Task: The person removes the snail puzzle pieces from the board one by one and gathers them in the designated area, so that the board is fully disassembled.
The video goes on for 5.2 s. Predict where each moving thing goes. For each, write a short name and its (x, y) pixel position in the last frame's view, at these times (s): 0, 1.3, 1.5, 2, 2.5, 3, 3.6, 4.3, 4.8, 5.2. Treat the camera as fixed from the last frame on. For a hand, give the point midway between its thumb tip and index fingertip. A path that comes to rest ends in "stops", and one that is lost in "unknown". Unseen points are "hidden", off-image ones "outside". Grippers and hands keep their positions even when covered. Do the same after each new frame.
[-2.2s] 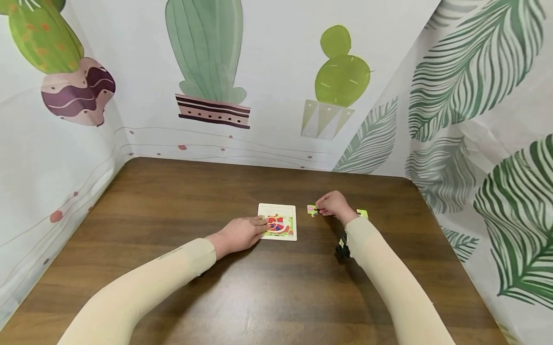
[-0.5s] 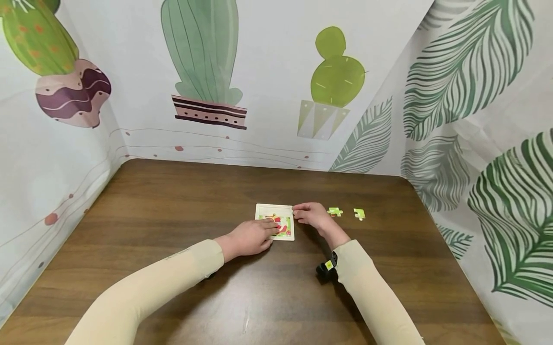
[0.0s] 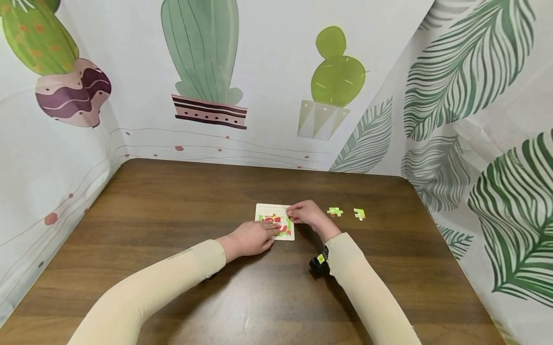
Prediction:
white, green and red edge puzzle piece: (286, 220) (286, 221) (285, 221) (286, 220) (286, 220) (286, 220) (286, 221) (288, 218) (300, 221) (318, 227)
right hand: (288, 213) (287, 215) (288, 215) (288, 216) (288, 217) (288, 218) (289, 217) (292, 212) (305, 216) (322, 222)

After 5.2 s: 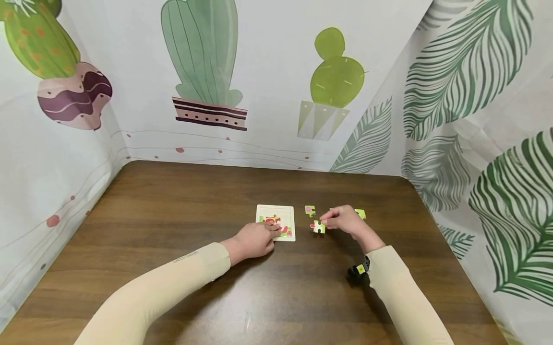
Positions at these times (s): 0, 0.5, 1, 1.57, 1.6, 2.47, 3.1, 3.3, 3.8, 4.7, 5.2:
white, green and red edge puzzle piece: (318, 227) (333, 231) (347, 233) (358, 234) (359, 234) (363, 231) stops
right hand: (322, 222) (338, 227) (352, 230) (361, 232) (362, 232) (368, 228) (369, 228) (369, 228) (367, 228) (353, 215) (322, 210)

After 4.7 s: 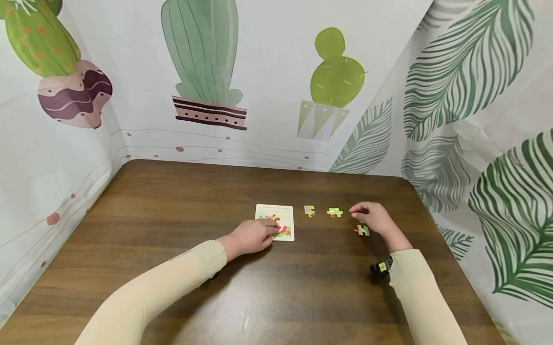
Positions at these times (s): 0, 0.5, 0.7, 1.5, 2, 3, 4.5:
right hand: (353, 215) (322, 210) (311, 211) (287, 212) (282, 214) stops

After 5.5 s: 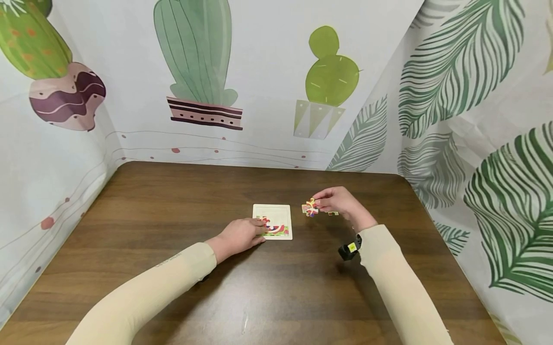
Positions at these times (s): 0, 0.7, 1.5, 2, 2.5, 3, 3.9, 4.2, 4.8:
red, orange and purple center puzzle piece: (312, 206) (335, 210) (340, 221) (337, 224) stops
right hand: (315, 201) (340, 204) (344, 215) (342, 219) (341, 221) (341, 222) (340, 217) (326, 207) (290, 207)

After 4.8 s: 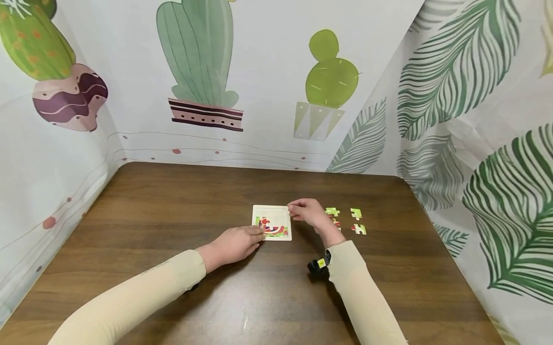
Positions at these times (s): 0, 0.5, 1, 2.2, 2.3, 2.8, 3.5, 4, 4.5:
green and red edge puzzle piece: (262, 221) (262, 221) (262, 221) (262, 222) (262, 222) (262, 221) (268, 215) (287, 213) (298, 214)
right hand: (290, 207) (274, 216) (270, 218) (266, 219) (266, 219) (267, 220) (272, 215) (290, 211) (302, 211)

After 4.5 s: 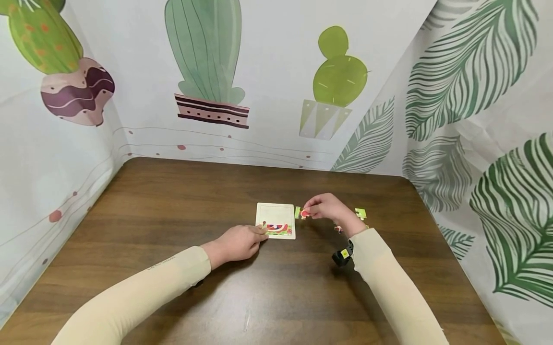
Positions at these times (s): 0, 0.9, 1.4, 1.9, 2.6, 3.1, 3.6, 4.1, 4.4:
green and red edge puzzle piece: (302, 213) (311, 220) (314, 222) (314, 222) (313, 223) (313, 223) (309, 225) hidden hidden
right hand: (306, 210) (316, 218) (317, 220) (319, 221) (317, 221) (318, 219) (306, 217) (293, 221) (290, 220)

